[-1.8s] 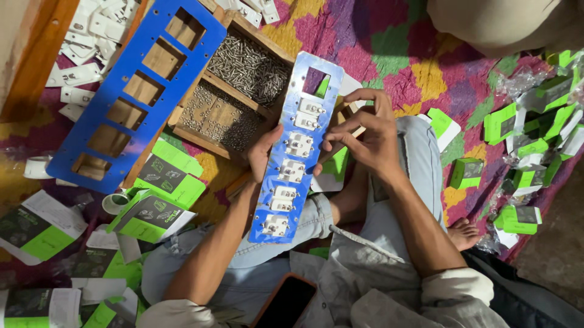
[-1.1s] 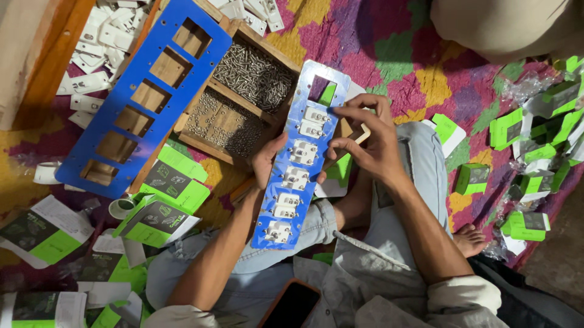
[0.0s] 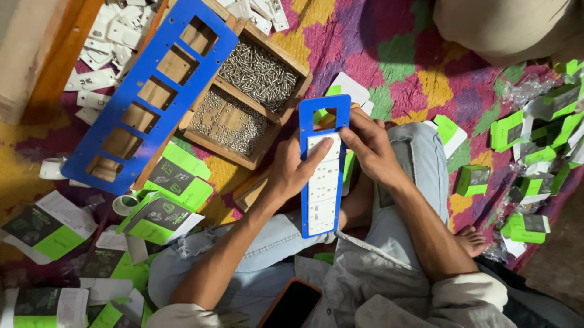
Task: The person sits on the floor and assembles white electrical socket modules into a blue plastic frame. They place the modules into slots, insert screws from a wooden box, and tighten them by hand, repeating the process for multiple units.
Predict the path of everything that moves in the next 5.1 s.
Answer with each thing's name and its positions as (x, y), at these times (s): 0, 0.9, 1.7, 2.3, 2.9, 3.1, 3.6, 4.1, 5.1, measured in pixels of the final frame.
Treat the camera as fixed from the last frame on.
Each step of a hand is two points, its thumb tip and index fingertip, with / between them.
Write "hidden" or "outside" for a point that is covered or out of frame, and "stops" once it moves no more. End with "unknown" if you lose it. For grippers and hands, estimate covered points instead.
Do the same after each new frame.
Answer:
blue frame fitted with white sockets and switches: (323, 167) (317, 167) (256, 143) (265, 144) stops
left hand: (328, 143)/(325, 127) (324, 142)/(321, 132) (257, 104)/(254, 103) (268, 103)/(266, 99) (274, 103)/(270, 100) (276, 103)/(272, 100) (275, 104)/(270, 101) (281, 112)/(273, 109) (279, 108)/(274, 104)
right hand: (341, 130)/(331, 117) (351, 117)/(335, 108) (279, 88)/(267, 70) (289, 105)/(296, 92) (288, 101)/(297, 91) (288, 102)/(298, 90) (284, 109)/(296, 94) (286, 117)/(285, 89) (286, 115)/(282, 81)

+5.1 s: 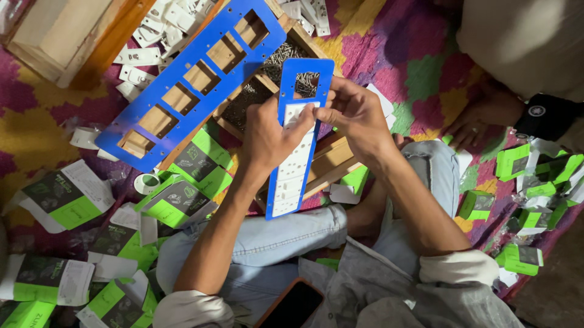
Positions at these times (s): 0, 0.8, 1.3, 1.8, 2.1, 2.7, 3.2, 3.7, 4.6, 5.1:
blue frame fitted with white sockets and switches: (296, 140) (296, 140) (295, 139) (295, 145) (280, 151) (245, 136) (251, 137) (257, 138) (283, 139) (284, 140)
small metal screw: hidden hidden hidden hidden hidden hidden hidden hidden (323, 82) (309, 109)
left hand: (311, 108)/(306, 103) (302, 99)/(300, 100) (300, 95)/(297, 98) (302, 99)/(298, 102) (285, 95)/(280, 111) (226, 70)/(240, 67) (238, 74)/(251, 77) (245, 76)/(254, 86) (285, 89)/(283, 104) (294, 94)/(289, 98)
right hand: (316, 116)/(316, 83) (324, 100)/(317, 85) (322, 109)/(324, 103) (325, 115)/(323, 108) (357, 93)/(357, 92) (307, 99)/(297, 80) (308, 87)/(305, 76) (312, 96)/(295, 84) (325, 85)/(328, 82) (327, 108)/(318, 103)

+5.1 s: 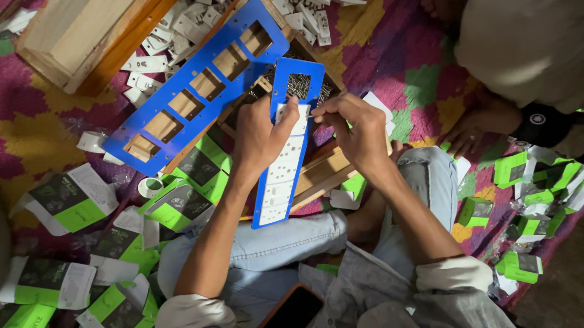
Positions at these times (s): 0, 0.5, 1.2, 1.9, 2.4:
blue frame fitted with white sockets and switches: (286, 146) (287, 147) (291, 148) (314, 124) (287, 127)
left hand: (296, 101)/(291, 104) (300, 102)/(296, 104) (303, 107)/(299, 109) (336, 139)/(320, 85) (295, 109)/(279, 62)
right hand: (327, 115)/(319, 110) (320, 115)/(322, 110) (311, 120)/(313, 96) (343, 90)/(344, 83) (359, 75)/(345, 70)

